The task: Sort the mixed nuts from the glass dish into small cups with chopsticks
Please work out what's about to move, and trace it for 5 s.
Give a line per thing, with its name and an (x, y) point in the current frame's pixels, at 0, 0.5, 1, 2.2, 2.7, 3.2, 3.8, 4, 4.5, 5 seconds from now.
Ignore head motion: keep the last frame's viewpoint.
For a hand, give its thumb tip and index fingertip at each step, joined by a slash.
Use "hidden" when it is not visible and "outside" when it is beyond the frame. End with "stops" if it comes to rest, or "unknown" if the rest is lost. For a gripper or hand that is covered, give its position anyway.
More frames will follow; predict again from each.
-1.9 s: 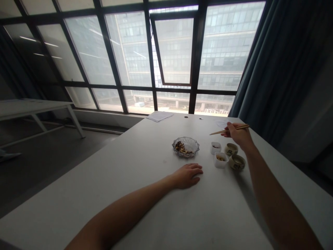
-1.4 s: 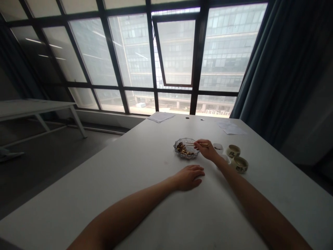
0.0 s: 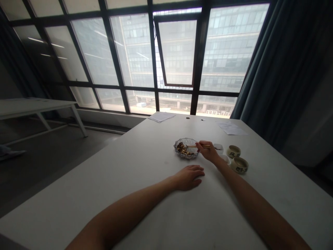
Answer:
pair of wooden chopsticks: (199, 147) (204, 143) (228, 132) (199, 146) (202, 145) (234, 136) (203, 142) (197, 146) (200, 145) (201, 145)
small dark nut: hidden (190, 148) (208, 137) hidden hidden hidden hidden hidden hidden hidden
small dark nut: hidden hidden hidden hidden (188, 145) (218, 144) hidden hidden hidden hidden
right hand: (196, 143)/(198, 150) (203, 135)/(202, 144) (225, 123)/(223, 131) (197, 141)/(196, 148) (201, 137)/(200, 144) (229, 129)/(230, 134) (200, 137)/(199, 142) (194, 142)/(193, 147) (197, 141)/(195, 146) (198, 141)/(197, 146)

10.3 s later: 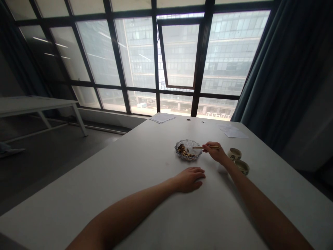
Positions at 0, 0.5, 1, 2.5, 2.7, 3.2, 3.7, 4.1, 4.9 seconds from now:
pair of wooden chopsticks: (206, 147) (206, 148) (205, 148) (231, 134) (270, 133) (281, 149) (273, 153) (277, 154) (273, 151)
small dark nut: hidden (194, 148) (193, 148) (203, 132) (228, 129) (241, 154) hidden hidden hidden
right hand: (203, 145)/(204, 149) (203, 146)/(204, 149) (203, 147)/(203, 150) (234, 127)/(232, 131) (275, 129)/(270, 130) (282, 144)/(279, 145) (269, 150)/(269, 147) (273, 148)/(273, 148) (267, 147)/(267, 147)

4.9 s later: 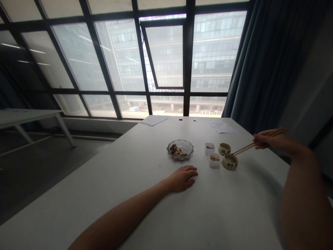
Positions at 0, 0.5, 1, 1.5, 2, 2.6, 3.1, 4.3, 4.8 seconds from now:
pair of wooden chopsticks: (258, 142) (246, 145) (248, 140) (201, 142) (194, 151) (207, 140) (210, 138) (201, 146) (198, 149)
right hand: (253, 139)/(254, 139) (239, 142)/(241, 142) (242, 136)/(244, 136) (201, 134)/(200, 140) (192, 144)/(192, 151) (207, 131)/(205, 138) (211, 130)/(207, 139) (199, 140)/(200, 148) (197, 142)/(198, 151)

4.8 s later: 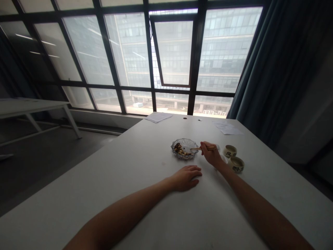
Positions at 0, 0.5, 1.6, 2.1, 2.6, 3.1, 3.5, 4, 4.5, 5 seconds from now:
pair of wooden chopsticks: (202, 149) (221, 136) (199, 147) (199, 149) (199, 149) (199, 149) (200, 149) (201, 148) (201, 148) (215, 143)
small dark nut: hidden hidden hidden hidden hidden hidden hidden hidden (185, 148) (193, 140)
right hand: (202, 142)/(202, 151) (223, 127)/(219, 135) (197, 143)/(195, 148) (197, 144)/(195, 148) (197, 144)/(196, 148) (198, 143)/(197, 149) (201, 142)/(198, 148) (200, 142)/(199, 147) (201, 142)/(199, 147) (215, 136)/(212, 141)

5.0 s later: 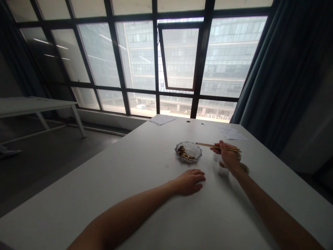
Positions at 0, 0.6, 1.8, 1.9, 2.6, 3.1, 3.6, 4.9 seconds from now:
pair of wooden chopsticks: (219, 147) (288, 186) (203, 154) (203, 155) (204, 150) (205, 149) (203, 154) (208, 148)
left hand: (202, 187)/(207, 181) (201, 185)/(206, 180) (202, 187)/(207, 181) (202, 187)/(207, 181) (203, 194)/(212, 186) (205, 197)/(214, 189) stops
right hand: (219, 140)/(216, 144) (290, 178)/(281, 179) (200, 152)/(200, 157) (200, 152)/(200, 157) (200, 143)/(200, 149) (200, 141)/(202, 148) (200, 145)/(201, 152) (206, 140)/(206, 148)

